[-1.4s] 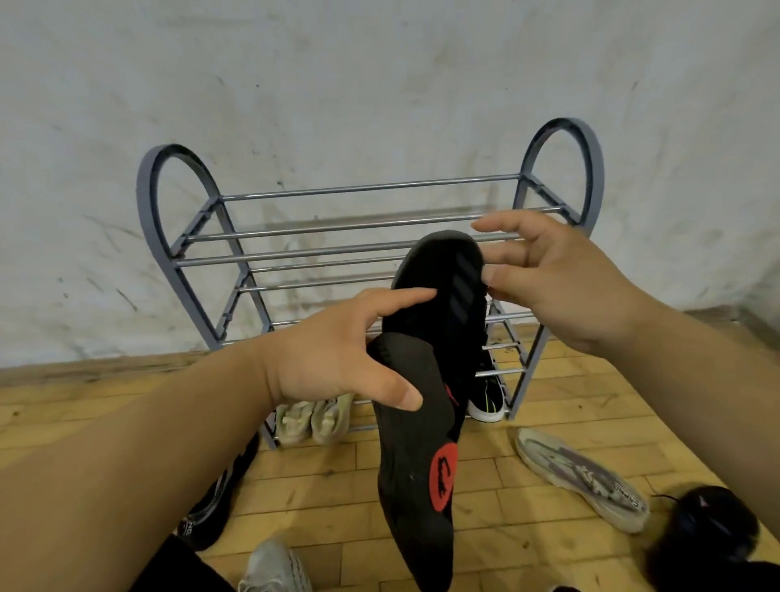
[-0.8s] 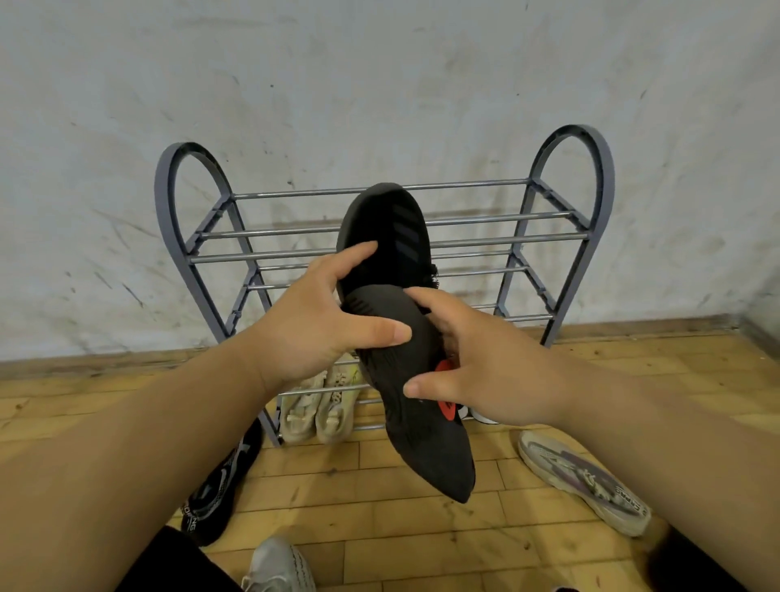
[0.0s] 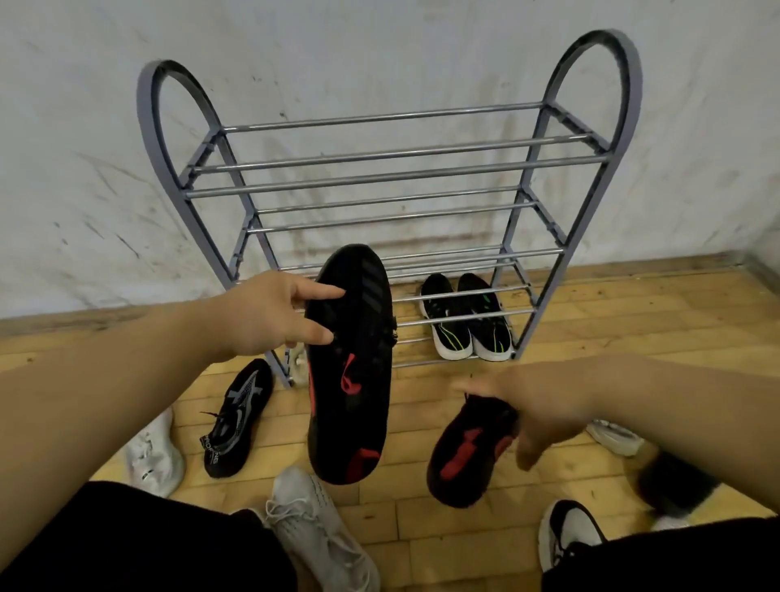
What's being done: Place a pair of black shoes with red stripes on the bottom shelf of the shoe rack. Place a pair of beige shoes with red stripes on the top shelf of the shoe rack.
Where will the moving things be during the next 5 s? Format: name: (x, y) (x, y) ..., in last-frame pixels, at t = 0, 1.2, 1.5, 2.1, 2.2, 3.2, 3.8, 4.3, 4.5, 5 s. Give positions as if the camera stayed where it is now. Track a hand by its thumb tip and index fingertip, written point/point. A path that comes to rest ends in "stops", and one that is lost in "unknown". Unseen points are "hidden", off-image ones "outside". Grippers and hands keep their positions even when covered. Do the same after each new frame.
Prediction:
black shoe with red stripes: (350, 363) (381, 366) (345, 422) (381, 384) (381, 375) (429, 300) (450, 273) (454, 279) stops
black shoe with red stripes: (473, 447) (467, 487) (467, 487) (466, 470) (467, 448) (491, 274) (491, 270) (498, 275) stops
beige shoe with reddish stripes: (613, 436) (613, 436) (613, 436) (613, 436) (613, 436) (613, 436) (613, 436) (613, 436) (562, 381) (552, 385)
left hand: (334, 337)/(351, 288) (358, 376)/(386, 320) (337, 424)/(369, 375) (375, 394)/(389, 342) (377, 382)/(390, 330) (420, 310)/(417, 275) (449, 276)/(446, 274) (469, 309)/(447, 280) (467, 359)/(463, 306) (519, 430)/(517, 362)
right hand: (518, 461)/(450, 374) (431, 352)/(414, 296) (461, 476)/(449, 431) (460, 503)/(454, 455) (460, 454)/(450, 427) (486, 280)/(487, 262) (492, 279)/(499, 270) (536, 364)/(535, 342) (576, 428)/(581, 375) (574, 423)/(555, 368)

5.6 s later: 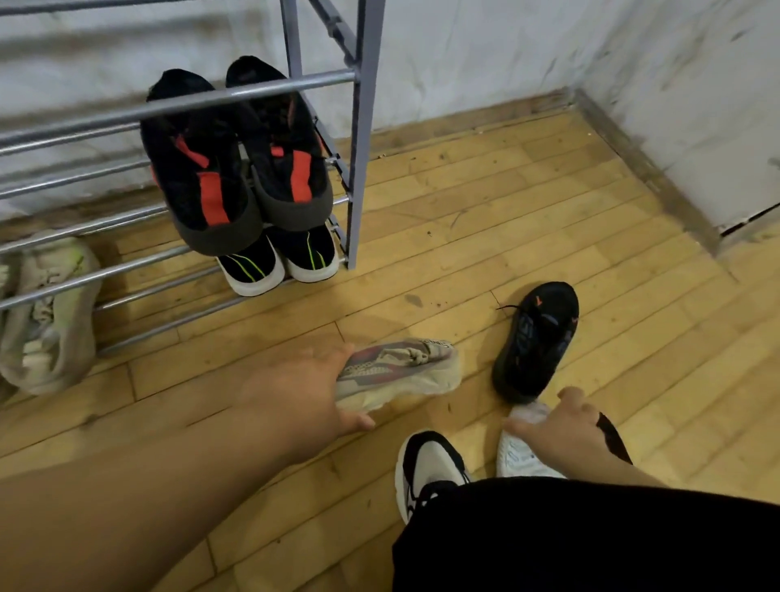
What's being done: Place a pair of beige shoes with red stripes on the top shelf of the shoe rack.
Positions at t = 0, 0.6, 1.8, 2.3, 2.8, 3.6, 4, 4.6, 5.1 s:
beige shoe with reddish stripes: (388, 372) (425, 324) outside outside hidden hidden hidden hidden hidden
plain white sneaker: (526, 449) (509, 351) (474, 379) stops
left hand: (378, 412)/(355, 334) (418, 372)/(369, 294) outside outside unknown
right hand: (502, 420)/(563, 404) (549, 322)/(570, 253) (44, 552)/(10, 423) outside unknown

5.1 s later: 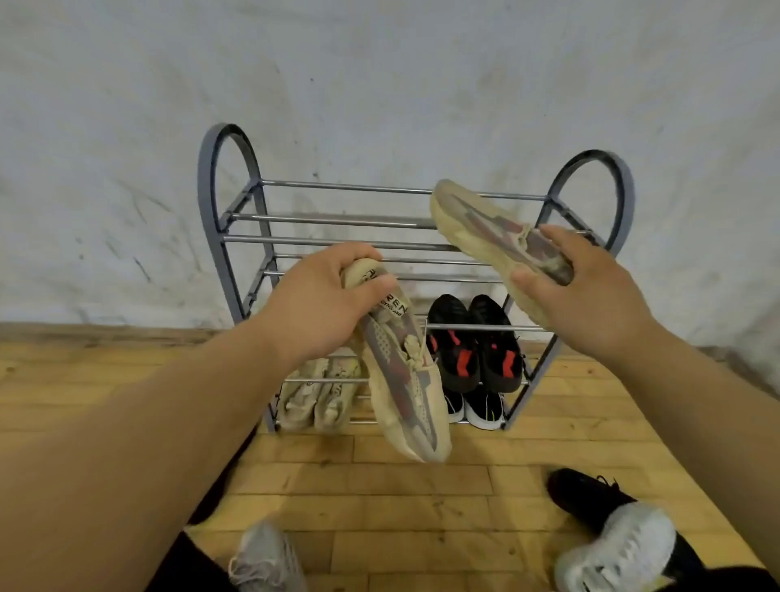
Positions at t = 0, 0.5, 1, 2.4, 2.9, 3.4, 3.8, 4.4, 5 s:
beige shoe with reddish stripes: (502, 247) (479, 235) (473, 334) (519, 289) stops
beige shoe with reddish stripes: (397, 360) (425, 333) (370, 385) (383, 342) (413, 290) (452, 308) (437, 344) (433, 244) (491, 343)
left hand: (392, 270)/(386, 255) (393, 249)/(388, 251) (365, 300)/(358, 291) (357, 270)/(354, 267) (349, 246)/(335, 254) (392, 283)/(412, 274) (423, 325)/(453, 300) (437, 255)/(424, 212) (404, 349)/(397, 299)
right hand: (517, 262)/(538, 222) (475, 287)/(492, 226) (503, 373)/(476, 305) (460, 320)/(468, 285) (499, 284)/(485, 261) (543, 260)/(519, 257) (518, 256)/(506, 247) (474, 279)/(463, 237) (532, 346)/(510, 322)

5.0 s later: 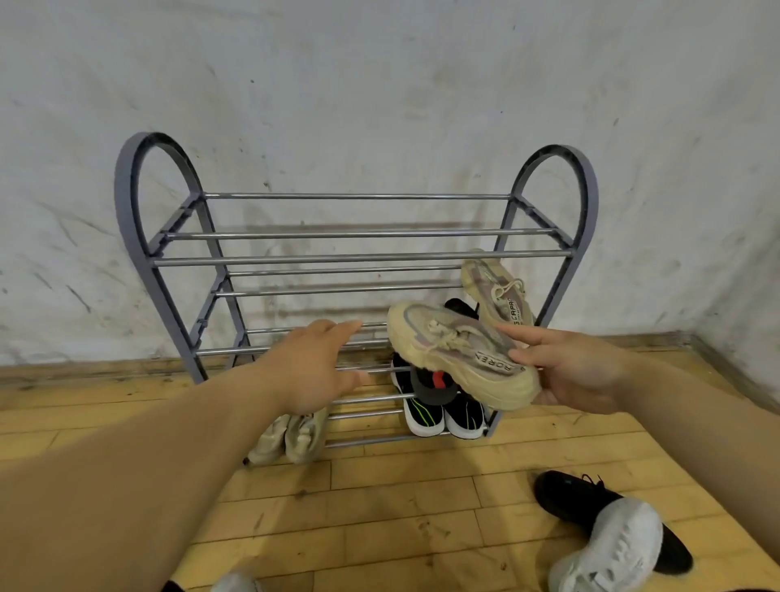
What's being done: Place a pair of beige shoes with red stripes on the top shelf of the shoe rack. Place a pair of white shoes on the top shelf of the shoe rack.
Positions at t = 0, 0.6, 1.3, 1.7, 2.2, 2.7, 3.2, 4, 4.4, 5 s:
beige shoe with reddish stripes: (463, 355) (438, 305) (453, 300) stops
white shoe with green heel tab: (236, 583) (236, 583) (236, 583) outside (221, 578) (182, 530) (384, 465) outside outside outside
left hand: (370, 371)/(360, 315) (354, 369)/(345, 327) (273, 475)/(280, 422) outside/(232, 578) outside/(214, 537) (171, 566)/(183, 512) (371, 421)/(409, 397) (704, 522)/(733, 506) outside outside
right hand: (506, 356)/(482, 331) (428, 339)/(441, 296) (327, 493)/(329, 455) outside (254, 565)/(243, 546) (225, 530)/(232, 486) (474, 456)/(457, 382) outside outside outside

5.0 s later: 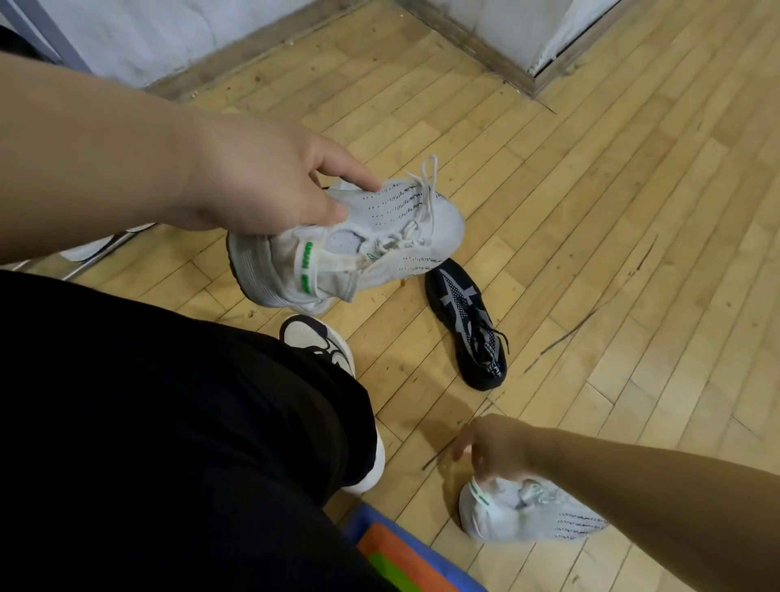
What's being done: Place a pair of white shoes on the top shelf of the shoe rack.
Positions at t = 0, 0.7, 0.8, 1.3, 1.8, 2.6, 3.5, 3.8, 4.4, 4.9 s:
white shoe with green heel tab: (347, 244) (288, 203) (282, 199) (268, 188) (205, 151) hidden hidden hidden hidden outside
white shoe with green heel tab: (531, 509) (414, 357) (415, 357) (412, 367) (393, 348) hidden outside outside outside outside
left hand: (354, 206)/(394, 181) (289, 167)/(318, 131) (281, 162)/(309, 127) (267, 154)/(295, 120) (200, 119)/(225, 73) unknown
right hand: (486, 475)/(458, 459) (408, 316)/(404, 271) (396, 315)/(401, 270) (387, 313)/(406, 281) (381, 284)/(376, 272) unknown

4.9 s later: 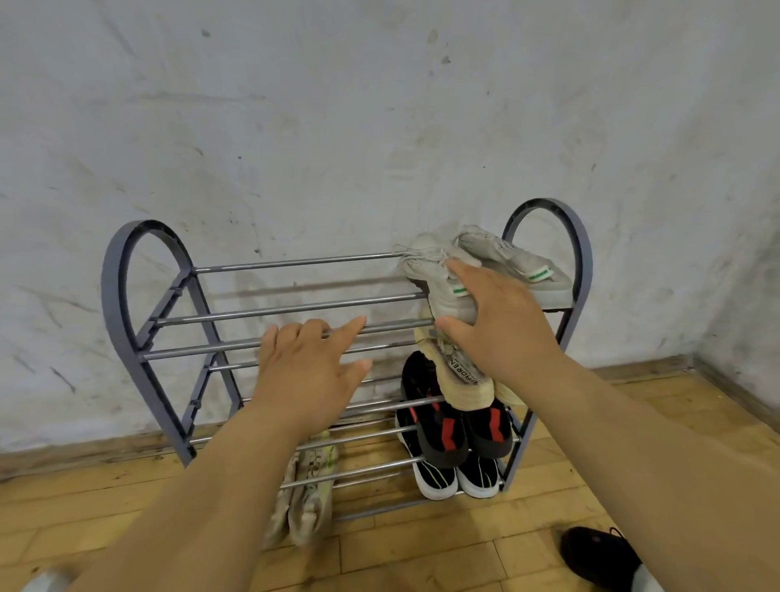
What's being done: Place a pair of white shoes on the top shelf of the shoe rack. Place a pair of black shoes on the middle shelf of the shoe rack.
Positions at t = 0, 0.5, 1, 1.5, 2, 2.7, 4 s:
white shoe with green heel tab: (439, 278) (461, 273) stops
black lace-up shoe with orange marks: (602, 558) (602, 558) (602, 558) (594, 552) (660, 500) (539, 559) (159, 554)
left hand: (365, 351)/(360, 311) (406, 366)/(393, 321) outside/(572, 533) (537, 582)/(517, 534) (688, 537)/(636, 430) (556, 565)/(518, 412) outside/(98, 486)
right hand: (438, 319)/(453, 261) (486, 311)/(495, 268) outside/(642, 553) (600, 575)/(577, 505) (711, 477)/(674, 411) (618, 416)/(605, 395) (196, 483)/(205, 450)

